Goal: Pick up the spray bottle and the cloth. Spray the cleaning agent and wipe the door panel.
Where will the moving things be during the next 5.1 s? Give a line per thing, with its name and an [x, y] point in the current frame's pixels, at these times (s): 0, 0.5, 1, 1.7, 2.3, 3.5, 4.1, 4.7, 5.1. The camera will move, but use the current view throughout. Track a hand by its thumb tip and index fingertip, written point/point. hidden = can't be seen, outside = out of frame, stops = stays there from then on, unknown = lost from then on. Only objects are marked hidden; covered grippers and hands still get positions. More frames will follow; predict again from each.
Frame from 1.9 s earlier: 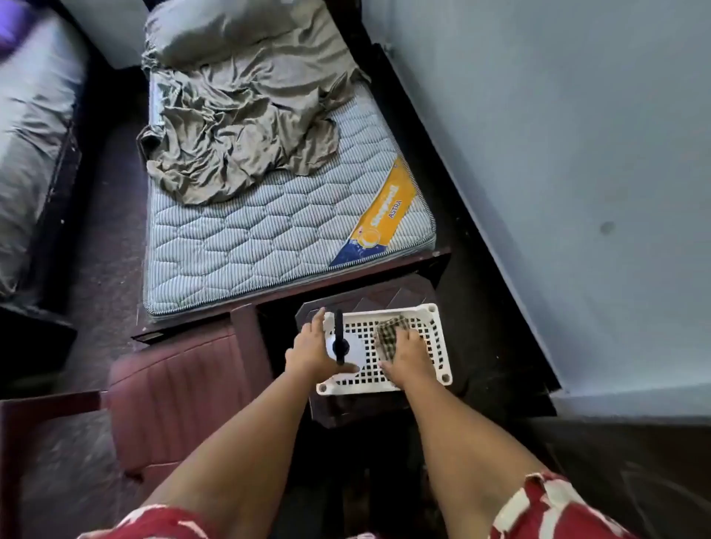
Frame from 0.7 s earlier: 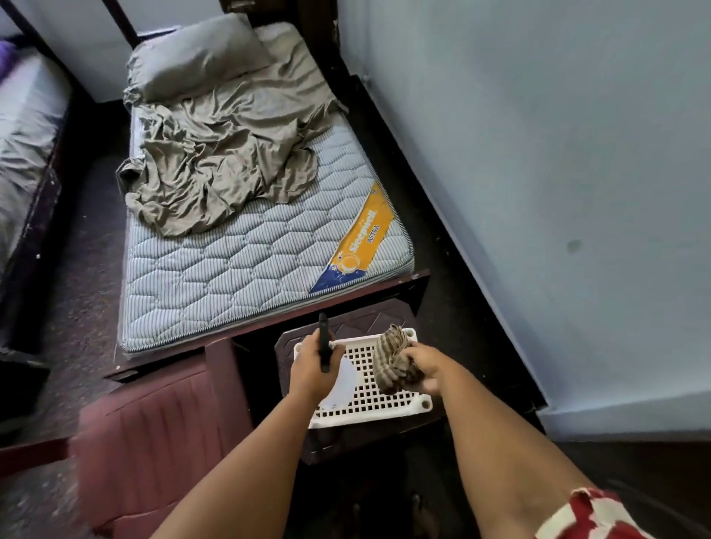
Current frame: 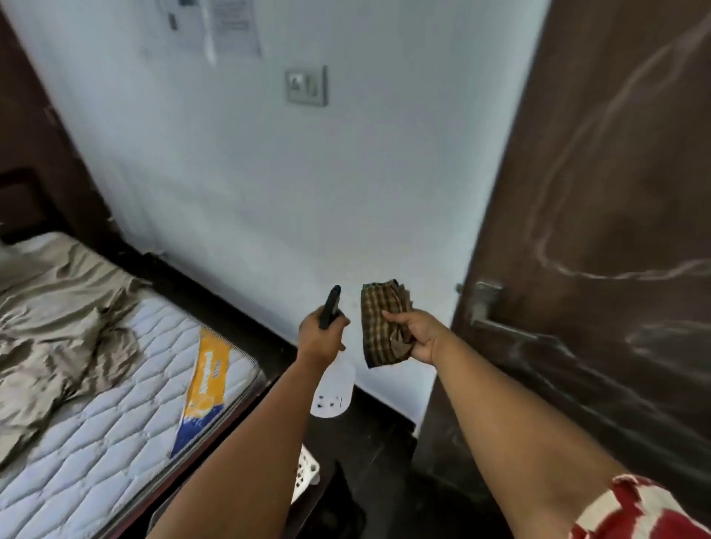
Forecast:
white spray bottle with black trigger: [332, 367] [569, 271] outside outside outside outside outside outside outside
brown checkered cloth: [386, 322] [627, 215] outside hidden hidden hidden hidden hidden outside
left hand: [344, 321]/[344, 326] [608, 200]/[614, 205] outside unknown
right hand: [381, 319]/[376, 317] [623, 193]/[609, 198] outside unknown

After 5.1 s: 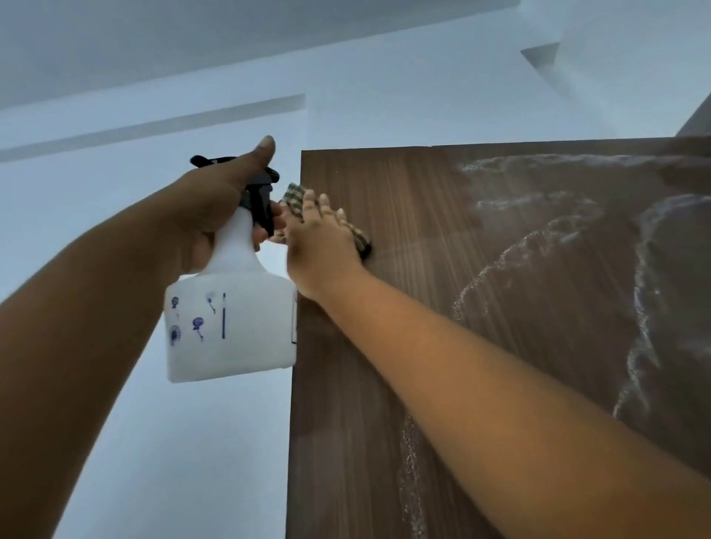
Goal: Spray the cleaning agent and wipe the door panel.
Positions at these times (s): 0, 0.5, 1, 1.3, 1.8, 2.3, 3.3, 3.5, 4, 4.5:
white spray bottle with black trigger: [234, 284] [249, 293] [240, 293] [234, 285] [241, 263] [228, 271] [211, 281] [213, 278] [243, 296] [304, 267]
brown checkered cloth: [318, 220] [335, 225] [412, 199] [383, 196] [419, 185] [325, 216] [330, 178] [314, 245] [405, 243] [491, 195]
left hand: [278, 136]/[282, 184] [284, 153]/[294, 199] [271, 151]/[280, 202] [292, 163]/[287, 200] [310, 165]/[302, 190] [295, 163]/[287, 198] [270, 153]/[266, 195] [262, 148]/[263, 188] [273, 151]/[281, 201] [364, 128]/[352, 172]
right hand: [297, 233]/[290, 193] [314, 233]/[325, 191] [404, 207]/[407, 174] [384, 200]/[379, 163] [412, 196]/[415, 158] [285, 244]/[277, 216] [288, 186]/[290, 164] [274, 265]/[267, 235] [367, 247]/[373, 218] [480, 213]/[458, 183]

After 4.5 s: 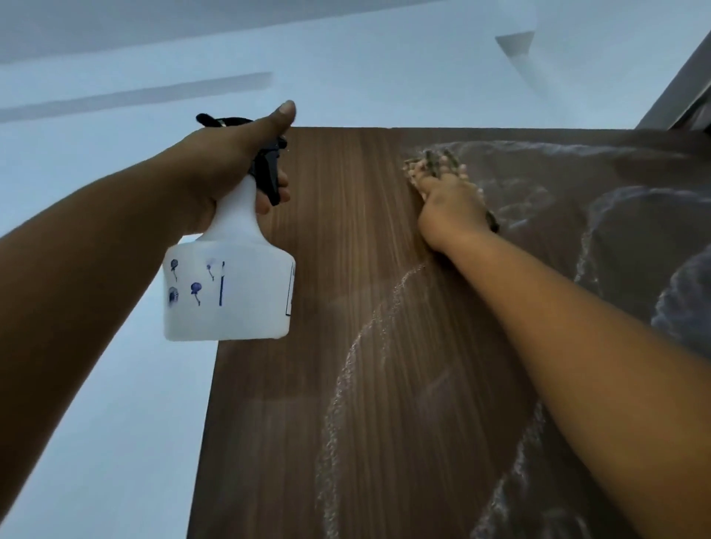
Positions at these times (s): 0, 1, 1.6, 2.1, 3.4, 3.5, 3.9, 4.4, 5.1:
white spray bottle with black trigger: [233, 247] [415, 210] [388, 187] [342, 194] [281, 275] [274, 286] [270, 303] [350, 296] [463, 325]
brown checkered cloth: [444, 180] [572, 137] [526, 119] [417, 134] [354, 128] [310, 137] [469, 147] [390, 199] [426, 228]
left hand: [290, 97]/[289, 147] [498, 109]/[461, 142] [463, 81]/[442, 121] [406, 78]/[391, 120] [325, 117]/[324, 175] [313, 124]/[324, 180] [310, 144]/[310, 197] [392, 136]/[396, 195] [526, 109]/[472, 213]
right hand: [433, 198]/[413, 166] [566, 149]/[570, 118] [514, 138]/[512, 98] [392, 171]/[382, 128] [331, 141]/[330, 116] [271, 169]/[279, 142] [453, 148]/[450, 130] [364, 236]/[353, 199] [413, 259]/[394, 219]

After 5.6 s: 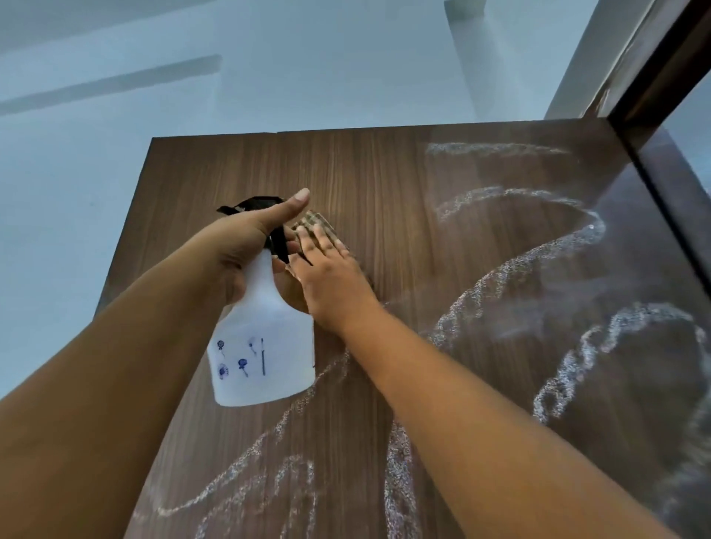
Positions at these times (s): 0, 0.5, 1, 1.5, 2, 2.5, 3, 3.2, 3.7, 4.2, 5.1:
white spray bottle with black trigger: [261, 316] [298, 293] [324, 217] [375, 197] [400, 184] [372, 187] [364, 242] [350, 238] [349, 258] [334, 275] [411, 314]
brown checkered cloth: [318, 233] [375, 220] [401, 190] [567, 138] [545, 117] [424, 135] [395, 127] [427, 125] [443, 153] [555, 181] [472, 240]
left hand: [309, 187]/[300, 224] [348, 196]/[329, 222] [383, 135]/[365, 159] [432, 144]/[416, 154] [452, 126]/[441, 135] [412, 104]/[399, 135] [396, 153]/[397, 185] [383, 146]/[383, 180] [387, 159]/[385, 194] [372, 170]/[368, 206] [457, 180]/[446, 217]
right hand: [301, 269]/[286, 238] [362, 238]/[346, 202] [421, 205]/[396, 185] [574, 130]/[579, 102] [556, 112]/[562, 79] [413, 156]/[402, 131] [372, 160]/[381, 146] [427, 138]/[408, 119] [440, 169]/[423, 144] [547, 201]/[545, 164] [458, 266]/[436, 230]

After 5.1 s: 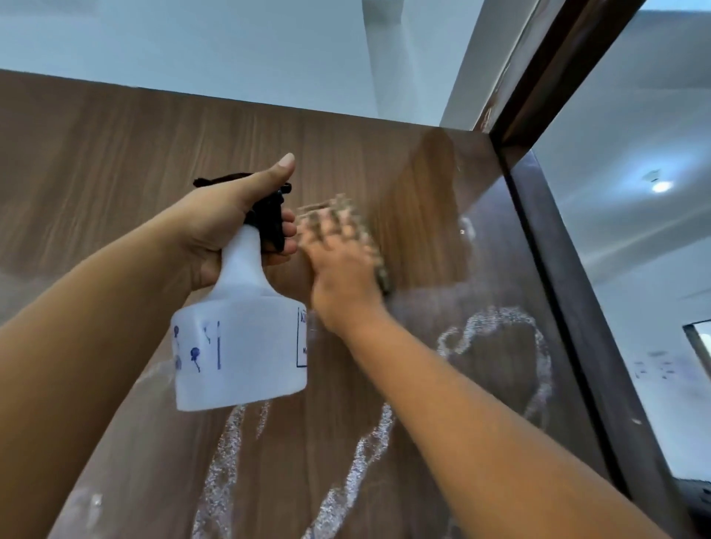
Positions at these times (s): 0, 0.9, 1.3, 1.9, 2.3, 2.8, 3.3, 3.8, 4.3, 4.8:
white spray bottle with black trigger: [242, 308] [321, 267] [371, 263] [422, 212] [421, 206] [398, 226] [369, 257] [355, 261] [356, 293] [343, 327]
brown checkered cloth: [344, 233] [455, 213] [541, 207] [540, 170] [458, 175] [483, 139] [477, 129] [389, 138] [422, 200] [516, 203]
left hand: [298, 156]/[296, 201] [366, 130]/[353, 171] [426, 159]/[410, 187] [481, 138]/[463, 164] [467, 130]/[444, 149] [450, 146]/[433, 163] [433, 159]/[412, 178] [400, 153]/[394, 183] [403, 179]/[389, 204] [390, 201]/[379, 225]
right hand: [328, 260]/[310, 220] [455, 241]/[438, 205] [540, 214]/[548, 184] [540, 179]/[546, 149] [463, 186]/[448, 168] [477, 147]/[470, 124] [467, 138]/[458, 117] [387, 152]/[375, 123] [412, 214]/[398, 181] [510, 218]/[513, 183]

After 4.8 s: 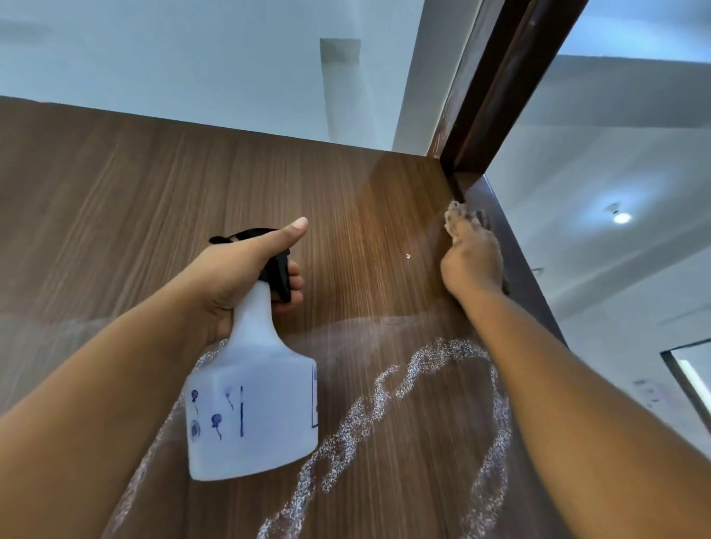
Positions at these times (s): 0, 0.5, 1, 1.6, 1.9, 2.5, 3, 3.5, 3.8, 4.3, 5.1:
white spray bottle with black trigger: [253, 370] [278, 371] [320, 359] [262, 391] [245, 428] [234, 500] outside outside outside outside outside
brown checkered cloth: [467, 226] [447, 219] [423, 194] [439, 209] [331, 242] [418, 262] [447, 285] [412, 284] [286, 325] [350, 354] [431, 374]
left hand: [307, 218]/[304, 248] [329, 221]/[321, 251] [360, 220]/[351, 248] [314, 233]/[310, 265] [295, 259]/[295, 286] [292, 291]/[287, 327] [338, 374]/[320, 396] [275, 366]/[259, 368] [285, 344]/[268, 353] [309, 360]/[286, 362] [199, 487]/[181, 484]
right hand: [461, 242]/[462, 205] [433, 228]/[442, 202] [422, 204]/[421, 177] [436, 220]/[447, 202] [345, 257]/[340, 221] [423, 283]/[424, 254] [437, 301]/[445, 270] [398, 300]/[404, 265] [295, 360]/[268, 318] [342, 398]/[337, 340] [413, 403]/[431, 359]

